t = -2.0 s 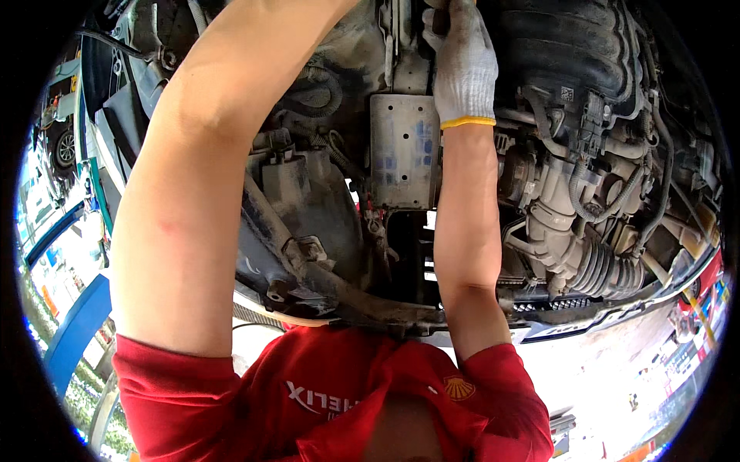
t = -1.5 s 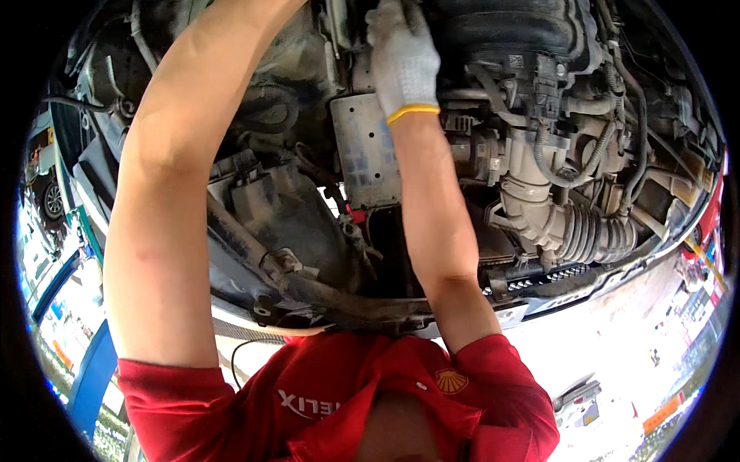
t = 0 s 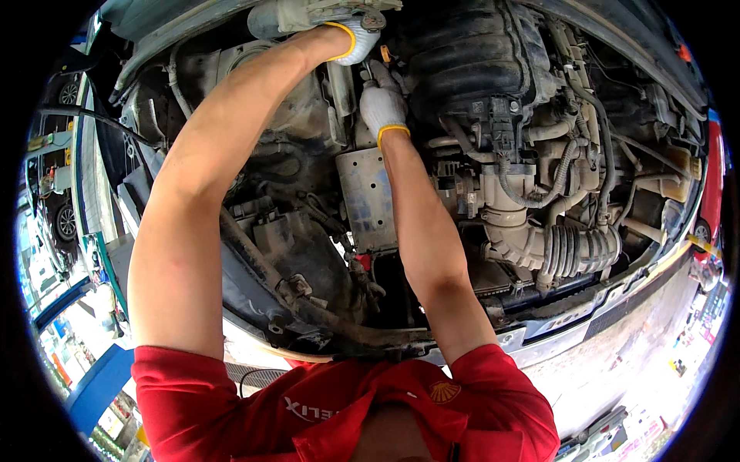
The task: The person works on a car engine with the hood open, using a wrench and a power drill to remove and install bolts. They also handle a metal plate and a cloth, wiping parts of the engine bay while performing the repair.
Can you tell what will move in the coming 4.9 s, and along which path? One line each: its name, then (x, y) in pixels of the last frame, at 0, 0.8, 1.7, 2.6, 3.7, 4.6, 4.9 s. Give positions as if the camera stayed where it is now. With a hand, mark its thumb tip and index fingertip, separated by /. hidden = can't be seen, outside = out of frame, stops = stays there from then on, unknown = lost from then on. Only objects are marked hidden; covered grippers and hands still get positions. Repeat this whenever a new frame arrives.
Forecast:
left hand: (356, 41)/(350, 42) (366, 42)/(363, 39) (342, 45)/(345, 42) stops
right hand: (370, 79)/(374, 64) (362, 70)/(365, 68) (356, 70)/(363, 63) (349, 61)/(348, 59) (347, 56)/(343, 63) (350, 62)/(347, 59) (347, 59)/(341, 62)

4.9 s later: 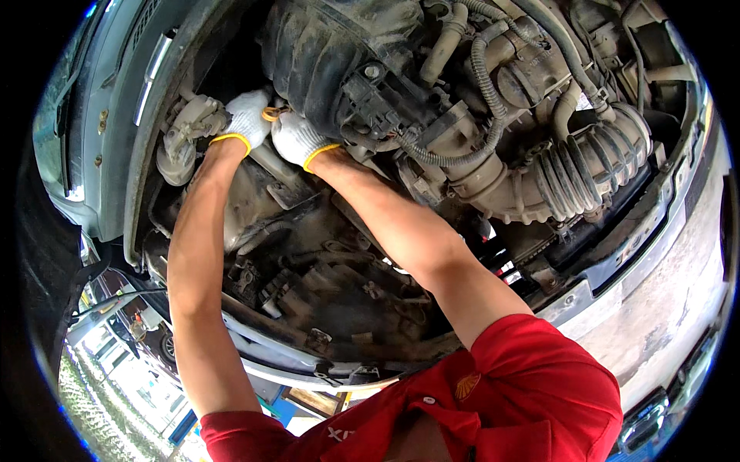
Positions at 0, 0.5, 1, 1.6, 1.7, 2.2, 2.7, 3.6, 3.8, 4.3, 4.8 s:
left hand: (269, 110)/(263, 104) (263, 110)/(266, 95) (265, 108)/(265, 94) (267, 104)/(263, 96) (264, 106)/(262, 100) (265, 107)/(261, 101) (269, 106)/(267, 99) (265, 117)/(260, 118) (259, 117)/(252, 119) (258, 115)/(256, 111) (258, 110)/(262, 99)
right hand: (278, 120)/(280, 123) (275, 119)/(281, 116) (273, 116)/(276, 118) (276, 115)/(277, 108) (272, 119)/(274, 115) (273, 113)/(274, 103) (277, 115)/(279, 105) (279, 111)/(286, 101) (279, 111)/(287, 100) (284, 104)/(296, 93) (285, 108)/(293, 105)

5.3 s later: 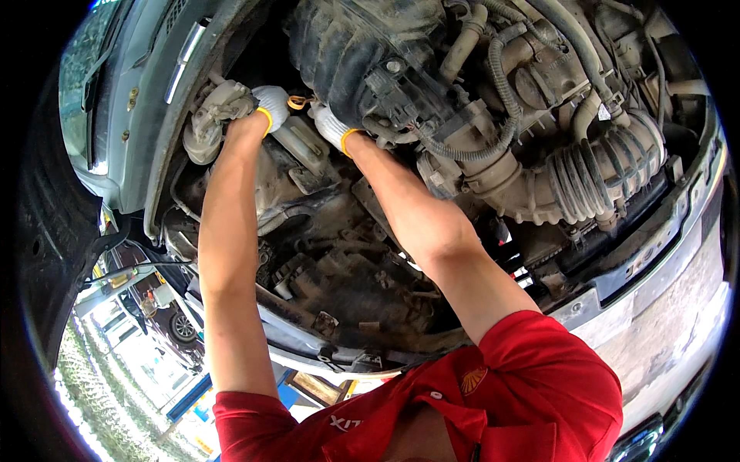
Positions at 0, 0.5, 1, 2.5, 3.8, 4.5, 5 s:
gray metal engine control module with wiring harness: (301, 143) (301, 143) (304, 132) (322, 108) (355, 111) (290, 175) (588, 272)
green-handled ratchet wrench: hidden hidden (356, 165) hidden (379, 163) (384, 270) (517, 383)
left hand: (285, 102)/(276, 103) (281, 102)/(275, 103) (299, 92)/(295, 86) (252, 166)/(249, 153) (243, 90)/(234, 77) (255, 80)/(243, 66) (273, 137)/(258, 114)
right hand: (309, 104)/(321, 93) (312, 101)/(333, 97) (333, 109)/(329, 118) (356, 105)/(343, 116) (385, 111)/(372, 122) (359, 166)/(347, 206) (585, 285)/(514, 302)

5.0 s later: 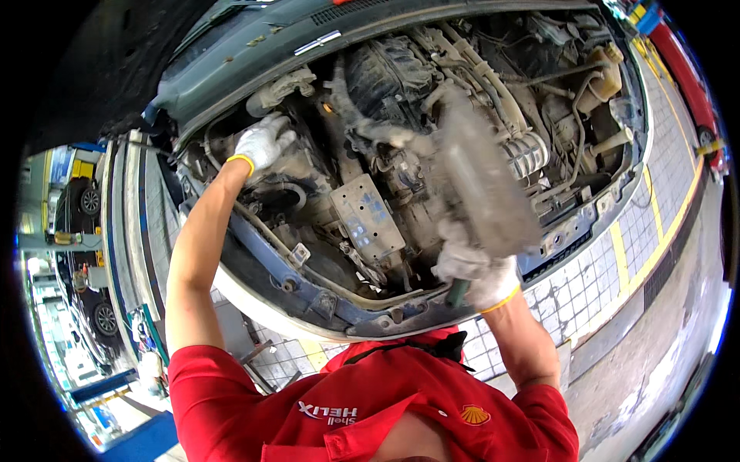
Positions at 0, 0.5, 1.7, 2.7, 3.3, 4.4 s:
gray metal engine control module with wiring harness: (483, 179) (543, 90) (512, 119) stops
green-handled ratchet wrench: (460, 286) (620, 66) (471, 174) hidden hidden hidden
left hand: (291, 135)/(283, 119) (273, 234)/(267, 203) (284, 259)/(271, 247) (272, 248)/(262, 243) (264, 264)/(261, 264) (378, 243)/(375, 241)
right hand: (487, 195)/(444, 201) (590, 54)/(576, 47) (456, 186)/(471, 168) outside outside outside

